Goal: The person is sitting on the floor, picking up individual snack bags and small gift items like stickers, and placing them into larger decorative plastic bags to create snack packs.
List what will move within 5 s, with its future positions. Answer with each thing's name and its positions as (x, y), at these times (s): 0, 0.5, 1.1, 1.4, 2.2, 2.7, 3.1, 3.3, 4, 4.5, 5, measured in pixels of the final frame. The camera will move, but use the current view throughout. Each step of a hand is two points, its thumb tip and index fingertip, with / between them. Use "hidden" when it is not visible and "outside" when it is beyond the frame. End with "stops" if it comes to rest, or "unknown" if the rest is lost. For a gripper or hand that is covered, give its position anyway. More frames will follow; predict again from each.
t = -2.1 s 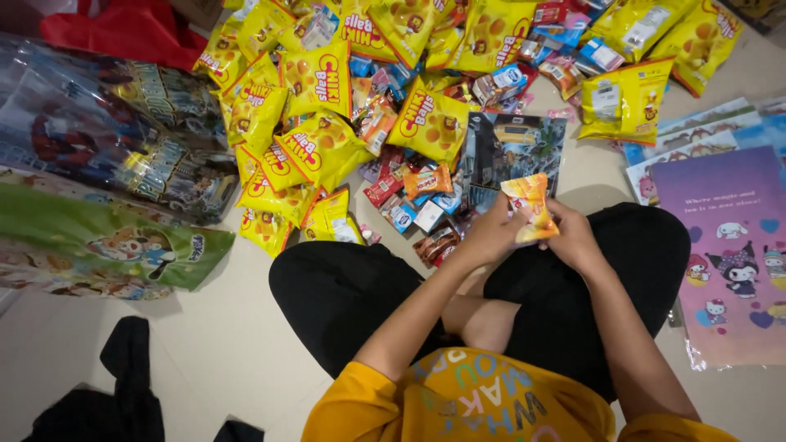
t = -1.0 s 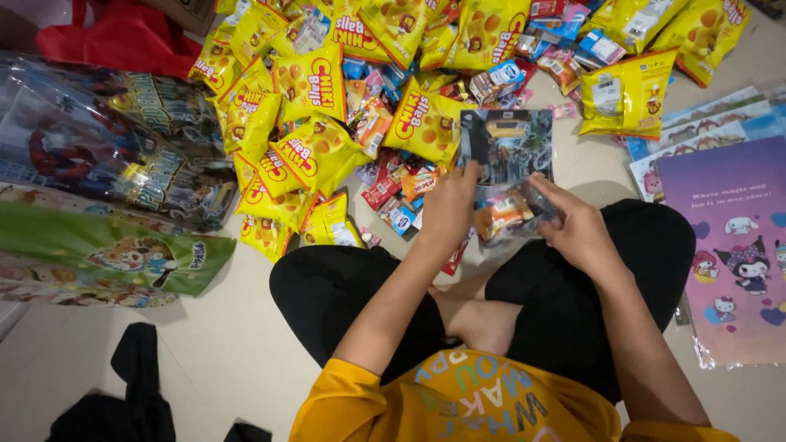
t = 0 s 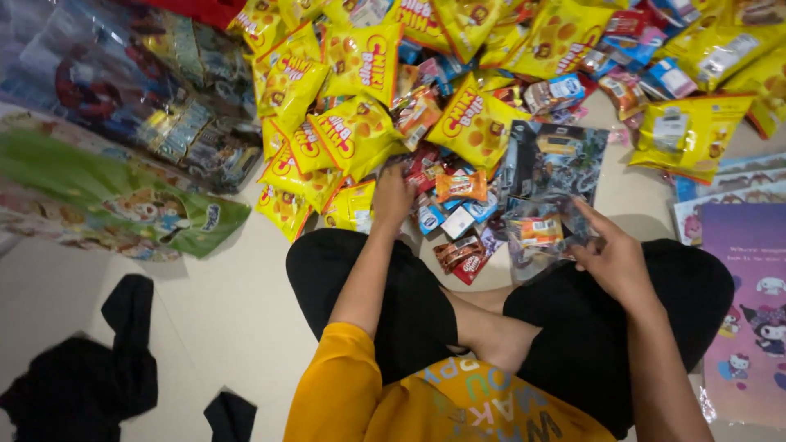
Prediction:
Spider-Man plastic gift bag: (550, 196) (546, 196) (556, 199) (567, 195) (569, 187) (561, 189) (551, 182) (552, 183) stops
long red snack packet: (421, 176) (414, 189) (431, 169) (528, 200) (550, 223) hidden hidden hidden hidden hidden hidden
left hand: (410, 184)/(405, 164) (390, 193)/(397, 185) (417, 190)/(417, 181) (513, 238)/(514, 198) (513, 217)/(516, 220) (511, 206)/(525, 194) (426, 124)/(439, 94) (446, 115)/(454, 73) (426, 179)/(424, 154) (412, 143)/(415, 129) (421, 142)/(441, 123)
right hand: (574, 250)/(577, 199) (575, 247)/(578, 195) (580, 251)/(577, 201) (578, 251)/(578, 200) (588, 253)/(584, 202) (580, 246)/(583, 195) (580, 232)/(583, 188) (582, 232)/(587, 193) stops

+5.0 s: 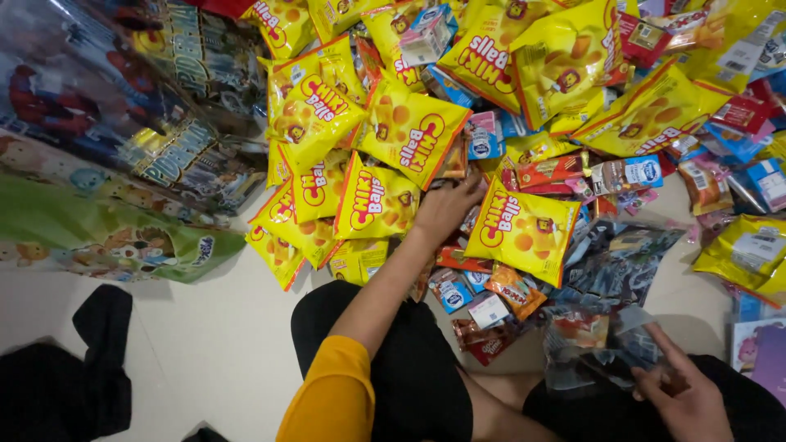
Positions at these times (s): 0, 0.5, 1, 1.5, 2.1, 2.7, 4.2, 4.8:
Spider-Man plastic gift bag: (604, 304) (606, 313) (603, 317) (608, 331) (634, 339) (637, 334) (627, 336) (611, 345)
small pink candy: hidden hidden (435, 236) (539, 374) (586, 398) hidden hidden hidden
left hand: (454, 203)/(481, 188) (441, 230)/(461, 207) (431, 226)/(441, 221) (544, 378)/(550, 369) (588, 406)/(594, 383) outside (526, 403)/(536, 400) (351, 316)/(349, 307)
right hand: (635, 374)/(650, 322) (638, 378)/(652, 322) (634, 379)/(645, 322) (635, 390)/(640, 333) (638, 402)/(648, 346) (643, 405)/(650, 346) (636, 405)/(643, 352) (629, 411)/(639, 353)

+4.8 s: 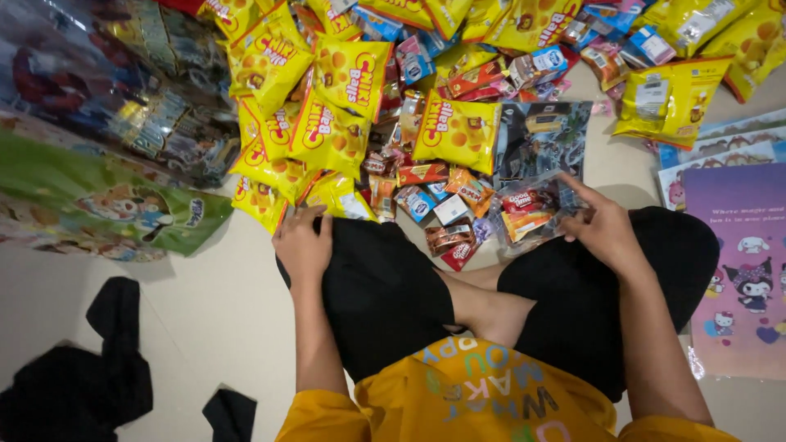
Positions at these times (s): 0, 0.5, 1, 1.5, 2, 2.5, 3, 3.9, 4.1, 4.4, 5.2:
Spider-Man plastic gift bag: (540, 176) (530, 177) (533, 175) (540, 172) (543, 171) (545, 176) (545, 176) (549, 164) (551, 165) (552, 159) (589, 172)
orange-red wafer bar: (421, 174) (421, 174) (425, 177) (511, 204) (530, 200) (530, 200) (530, 200) hidden hidden hidden hidden
yellow Chiki Balls bag: (457, 131) (457, 131) (457, 131) (457, 131) (457, 131) (453, 128) (452, 133) (520, 202) (524, 202) (550, 210) (601, 149)
left hand: (327, 212)/(324, 210) (336, 224)/(355, 191) (413, 192)/(413, 171) (498, 221)/(497, 198) (509, 207)/(522, 193) (444, 142)/(440, 161) (458, 133)/(451, 146) (500, 215)/(495, 189) (493, 212)/(504, 188) (499, 213)/(506, 191) (512, 137)/(549, 103)
right hand: (566, 226)/(563, 174) (558, 223)/(557, 176) (562, 221)/(561, 174) (565, 216)/(559, 166) (565, 215)/(563, 168) (567, 219)/(563, 171) (571, 218)/(567, 170) (572, 230)/(566, 180) (582, 225)/(568, 179) (586, 238)/(567, 178) (678, 190)/(642, 114)

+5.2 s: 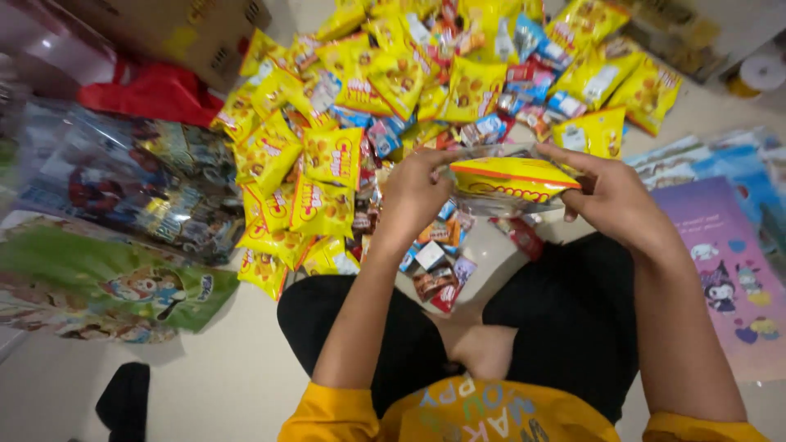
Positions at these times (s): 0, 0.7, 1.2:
Spider-Man plastic gift bag: (506, 196) (452, 183) (453, 167)
yellow Chiki Balls bag: (513, 179) (458, 179) (457, 179)
left hand: (444, 179)/(466, 153) (385, 147)/(408, 129) (432, 167)/(397, 131)
right hand: (573, 200)/(533, 151) (522, 121)/(515, 68) (479, 173)/(488, 165)

